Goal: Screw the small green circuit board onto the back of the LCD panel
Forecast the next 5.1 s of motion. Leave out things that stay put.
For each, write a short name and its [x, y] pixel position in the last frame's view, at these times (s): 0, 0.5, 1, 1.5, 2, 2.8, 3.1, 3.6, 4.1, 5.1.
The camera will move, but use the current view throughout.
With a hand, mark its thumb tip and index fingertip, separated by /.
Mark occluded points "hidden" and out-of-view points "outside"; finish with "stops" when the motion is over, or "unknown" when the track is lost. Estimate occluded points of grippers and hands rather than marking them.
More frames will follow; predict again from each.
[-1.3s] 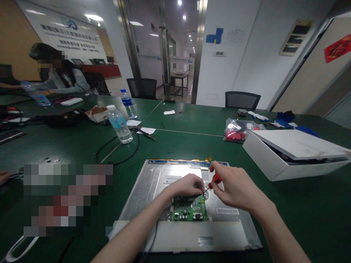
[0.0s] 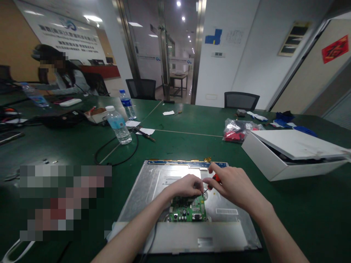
right hand: [208, 179]/[211, 175] [210, 178]/[210, 175] [211, 182]/[210, 174] [209, 183]/[211, 174] [211, 181]/[211, 176] [211, 180]/[212, 175] [215, 182]/[211, 177] [213, 180]/[212, 176] [212, 177]/[215, 174] [211, 181]/[209, 175]

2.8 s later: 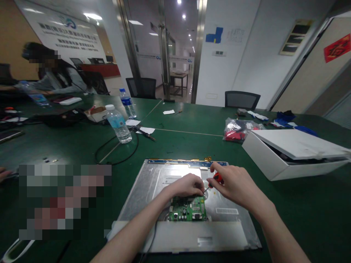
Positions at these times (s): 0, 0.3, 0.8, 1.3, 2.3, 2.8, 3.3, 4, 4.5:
orange and black screwdriver: [217, 178] [216, 180] [217, 177] [218, 174] [215, 178] [221, 173] [226, 170] [232, 173] [230, 188]
left hand: [201, 196]/[203, 195] [202, 196]/[204, 195] [201, 196]/[203, 195] [201, 196]/[203, 195] [200, 194]/[204, 195] [201, 190]/[203, 191] [178, 170]/[174, 173] [189, 194]/[190, 195] [203, 217]/[206, 219]
right hand: [212, 179]/[212, 175] [215, 182]/[211, 177] [214, 179]/[212, 175] [212, 177]/[215, 173] [211, 180]/[210, 175] [214, 174]/[217, 170] [218, 171]/[222, 167] [224, 175]/[225, 168] [231, 181]/[230, 180]

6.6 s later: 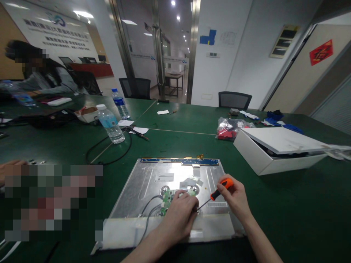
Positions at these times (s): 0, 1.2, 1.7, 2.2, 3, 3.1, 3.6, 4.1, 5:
orange and black screwdriver: [218, 192] [205, 191] [203, 192] [203, 193] [204, 194] [204, 195] stops
right hand: [216, 184]/[218, 189] [202, 199]/[204, 194] [200, 199]/[202, 194] [200, 198]/[202, 194] [202, 201]/[204, 196] [204, 201]/[203, 196] [201, 199]/[203, 195] [202, 198]/[204, 194] [205, 201]/[204, 197]

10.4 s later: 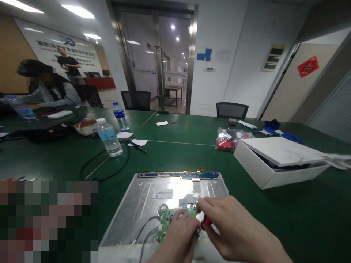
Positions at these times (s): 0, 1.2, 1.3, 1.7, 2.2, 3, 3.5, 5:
right hand: [207, 227]/[203, 222] [206, 227]/[202, 221] [205, 226]/[202, 218] [205, 226]/[201, 217] [205, 223]/[201, 213] [204, 224]/[202, 215] [204, 224]/[203, 216] [212, 229]/[209, 223]

